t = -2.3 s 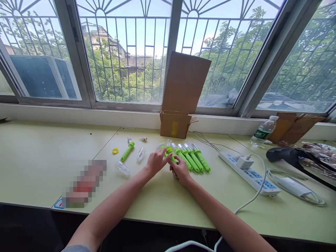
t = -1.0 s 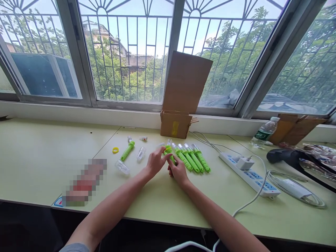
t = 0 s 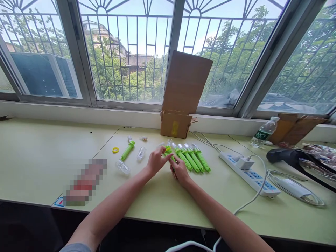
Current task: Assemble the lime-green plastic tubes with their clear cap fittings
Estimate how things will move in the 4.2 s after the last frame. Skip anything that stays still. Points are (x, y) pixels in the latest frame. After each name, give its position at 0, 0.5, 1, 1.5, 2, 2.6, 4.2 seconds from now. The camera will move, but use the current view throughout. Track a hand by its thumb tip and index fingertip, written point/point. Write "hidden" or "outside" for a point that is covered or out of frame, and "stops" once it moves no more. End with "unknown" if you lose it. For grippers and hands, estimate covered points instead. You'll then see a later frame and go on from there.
right hand: (169, 158)/(167, 159) (168, 159)/(168, 163) (167, 160)/(169, 161) (169, 160)/(171, 166) (167, 161)/(170, 160) stops

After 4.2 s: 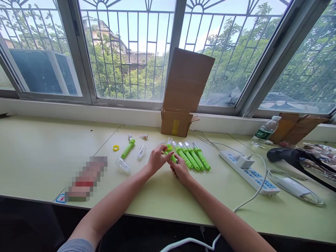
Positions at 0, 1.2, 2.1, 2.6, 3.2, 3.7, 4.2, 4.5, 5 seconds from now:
right hand: (167, 159)/(169, 160) (168, 158)/(170, 161) (167, 158)/(169, 161) (168, 158)/(170, 162) (168, 158)/(170, 162) (168, 159)/(171, 164) (170, 158)/(174, 168) stops

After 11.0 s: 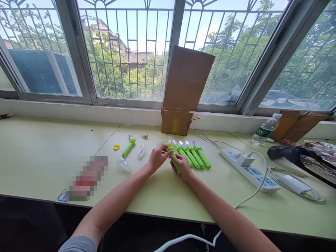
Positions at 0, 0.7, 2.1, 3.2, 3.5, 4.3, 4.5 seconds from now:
left hand: (174, 153)/(169, 151) (174, 153)/(168, 151) (174, 153)/(168, 151) (173, 153)/(169, 152) (172, 153)/(168, 152) (166, 149)/(165, 150) (165, 150)/(165, 150)

